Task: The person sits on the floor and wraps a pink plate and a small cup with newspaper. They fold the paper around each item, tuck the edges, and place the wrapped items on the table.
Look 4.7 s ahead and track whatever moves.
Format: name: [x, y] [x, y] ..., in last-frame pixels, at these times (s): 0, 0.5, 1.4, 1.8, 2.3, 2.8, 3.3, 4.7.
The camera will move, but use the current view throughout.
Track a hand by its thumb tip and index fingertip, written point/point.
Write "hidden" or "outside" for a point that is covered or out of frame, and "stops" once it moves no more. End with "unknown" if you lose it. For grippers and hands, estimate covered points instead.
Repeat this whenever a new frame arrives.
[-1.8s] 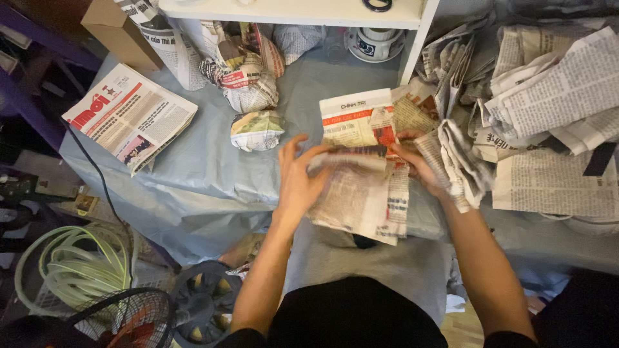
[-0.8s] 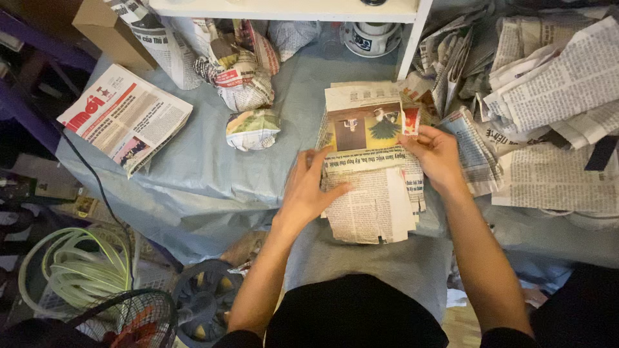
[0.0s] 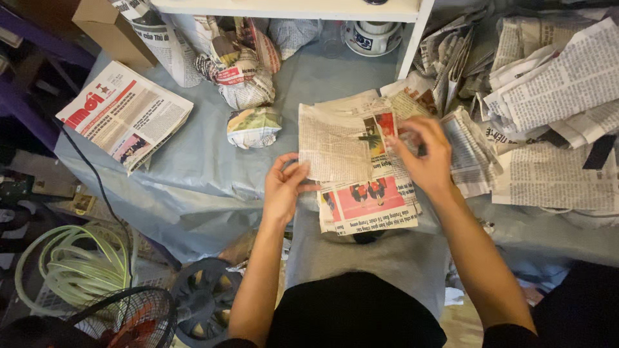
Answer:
newspaper sheet with yellow and pink photos: [366, 174] [363, 179] [363, 179] [363, 179] [359, 164] [361, 162] [366, 162] [394, 158]
newspaper piece with small pink photo: [334, 145] [339, 145] [343, 153] [333, 145] [309, 181] [309, 181] [299, 188] [312, 175]
left hand: [306, 166]/[302, 155] [331, 180]/[318, 154] [340, 178]/[319, 145] [311, 158]/[310, 146] [287, 150]/[283, 147] [289, 158]/[283, 157] [298, 168]/[292, 153] [302, 158]/[287, 136]
right hand: [392, 140]/[401, 123] [363, 150]/[372, 129] [372, 141]/[369, 120] [385, 134]/[363, 112] [380, 149]/[412, 154] [363, 145]/[382, 129] [385, 129]/[391, 123] [422, 130]/[428, 114]

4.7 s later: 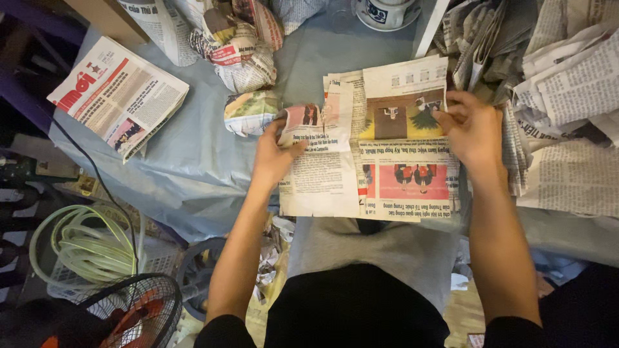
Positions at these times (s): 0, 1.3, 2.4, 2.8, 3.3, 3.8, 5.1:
newspaper sheet with yellow and pink photos: [404, 143] [371, 151] [385, 159] [378, 158] [377, 156] [372, 155] [369, 152]
newspaper piece with small pink photo: [317, 159] [312, 160] [322, 155] [285, 155] [281, 148] stops
newspaper sheet with large red letters: hidden hidden [335, 117] [318, 149] [309, 122] stops
left hand: [306, 142]/[291, 118] [325, 145]/[294, 96] [338, 143]/[322, 138] [300, 145]/[288, 135] [350, 163]/[343, 128] [346, 164]/[339, 131] [343, 162]/[336, 130]
right hand: [436, 114]/[444, 96] [390, 121]/[399, 113] [395, 125]/[397, 109] [378, 128]/[390, 99] [407, 117]/[396, 107] [379, 115]/[389, 93] [402, 70]/[417, 54]

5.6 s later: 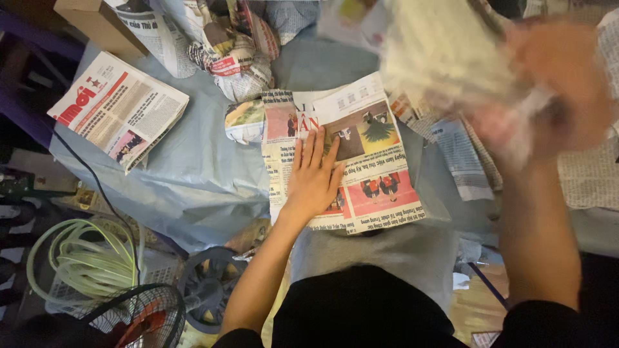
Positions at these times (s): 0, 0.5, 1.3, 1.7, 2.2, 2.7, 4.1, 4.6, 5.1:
small newspaper-wrapped bundle with green print: [246, 123] [246, 123] [246, 123] [246, 123] [246, 123] [246, 123] [253, 119] [243, 118] [219, 121]
newspaper sheet with red star flag picture: [450, 63] [390, 130] [391, 149] stops
newspaper piece with orange picture: hidden [363, 172] [322, 169] [326, 169] [322, 166] [307, 159] [314, 150] stops
newspaper piece with text columns and bold headline: hidden hidden [404, 147] [388, 143] stops
left hand: [342, 168]/[334, 139] [334, 155]/[329, 152] [291, 166]/[286, 133] [296, 152]/[295, 133] [280, 156]/[284, 149] [262, 176]/[270, 171] [268, 142]/[249, 97] [258, 135]/[232, 103] [309, 162]/[299, 130]
right hand: [465, 94]/[460, 82] [416, 207]/[395, 194] [451, 202]/[422, 182] [369, 201]/[375, 179] [363, 158]/[369, 153] [341, 213]/[331, 202] [346, 212]/[336, 206] [347, 216]/[337, 210] [393, 204]/[387, 170]

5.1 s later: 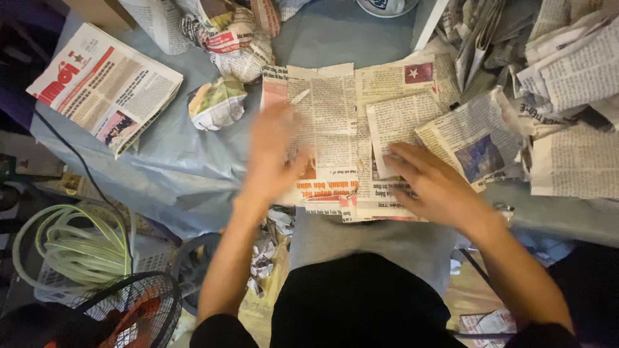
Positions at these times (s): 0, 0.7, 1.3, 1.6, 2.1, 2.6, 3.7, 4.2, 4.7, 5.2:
newspaper piece with text columns and bold headline: [399, 130] [404, 129] [426, 93] [433, 67] [355, 137] [348, 140] [344, 148] stops
left hand: [309, 148]/[300, 115] [379, 181]/[373, 167] [387, 119]/[387, 112] [352, 46]/[352, 43] [337, 97]/[334, 63] [368, 158]/[361, 107] [369, 176]/[367, 112] [371, 180]/[353, 112] [357, 157]/[354, 120] [358, 163]/[356, 126]
right hand: [394, 192]/[388, 158] [393, 174]/[396, 166] [464, 114]/[458, 109] [468, 143]/[477, 132] [325, 209]/[326, 192] [408, 170]/[418, 142] [404, 140]/[402, 112] [358, 163]/[358, 123] [355, 177]/[364, 135] [349, 180]/[363, 135]

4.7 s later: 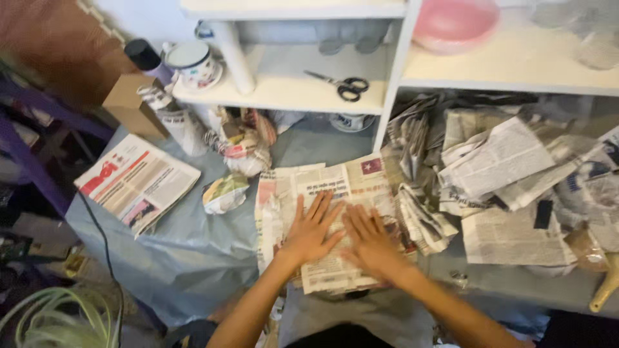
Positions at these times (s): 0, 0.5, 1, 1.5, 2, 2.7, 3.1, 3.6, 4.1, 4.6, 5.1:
pink plate: [453, 23] [453, 23] [453, 23] [453, 23] [453, 23] [463, 51] [369, 185] [325, 218] [320, 218] [314, 199] [314, 199]
newspaper sheet with red star flag picture: [372, 208] [372, 208] [372, 208] [372, 208] [372, 208] [372, 208] [372, 208] [372, 208] [372, 208] [372, 208] [361, 185]
newspaper piece with text columns and bold headline: [324, 227] [324, 227] [324, 227] [324, 227] [324, 227] [324, 227] [324, 227] [324, 227] [324, 227] [323, 222] [317, 207]
left hand: [343, 234]/[339, 201] [344, 239]/[340, 207] [348, 243]/[343, 209] [357, 243]/[353, 214] [348, 244]/[343, 213] [346, 245]/[336, 205] [302, 229]/[299, 211] [340, 326]/[342, 316] [319, 292]/[319, 283] [318, 278]/[315, 268] [315, 258]/[329, 260]
right hand: [342, 253]/[347, 214] [337, 255]/[347, 214] [331, 220]/[331, 198] [214, 44]/[208, 18] [440, 69]/[444, 40] [465, 100]/[466, 83] [386, 238]/[384, 218] [347, 260]/[340, 246] [348, 266]/[336, 251] [354, 318]/[343, 261] [344, 245]/[343, 240]

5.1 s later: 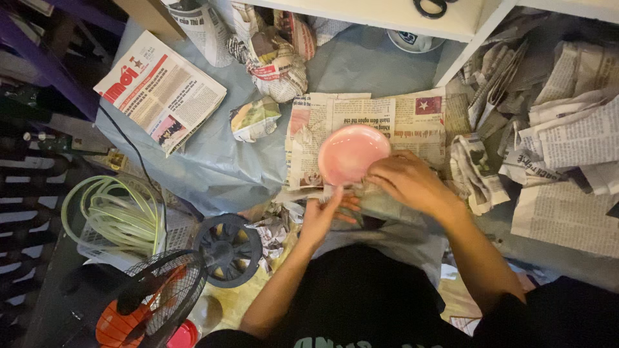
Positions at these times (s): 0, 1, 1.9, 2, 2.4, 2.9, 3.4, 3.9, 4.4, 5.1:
newspaper sheet with red star flag picture: [414, 143] [408, 143] [409, 142] [409, 142] [414, 141] [418, 141] [415, 142] [398, 131] [400, 132] [404, 148]
newspaper piece with orange picture: [308, 155] [308, 155] [309, 164] [308, 164] [313, 156] [317, 150] [317, 147] [319, 144] [320, 142] [340, 131]
newspaper piece with text columns and bold headline: [356, 157] [356, 159] [355, 164] [356, 164] [360, 163] [363, 162] [362, 163] [347, 151] [355, 160] [373, 179]
left hand: [341, 189]/[354, 190] [347, 197]/[352, 170] [335, 213]/[329, 198] [334, 207]/[328, 207] [335, 189]/[332, 187] [345, 180]/[339, 179] [343, 200]/[352, 181] [349, 202]/[342, 184] [330, 181]/[312, 161] [335, 162]/[333, 129]
right hand: [374, 183]/[372, 177] [359, 201]/[357, 183] [361, 198]/[357, 184] [362, 199]/[357, 186] [356, 199]/[358, 188] [353, 195]/[356, 186] [357, 194]/[358, 183] [354, 208]/[357, 183] [365, 192]/[359, 175] [364, 192]/[355, 181]

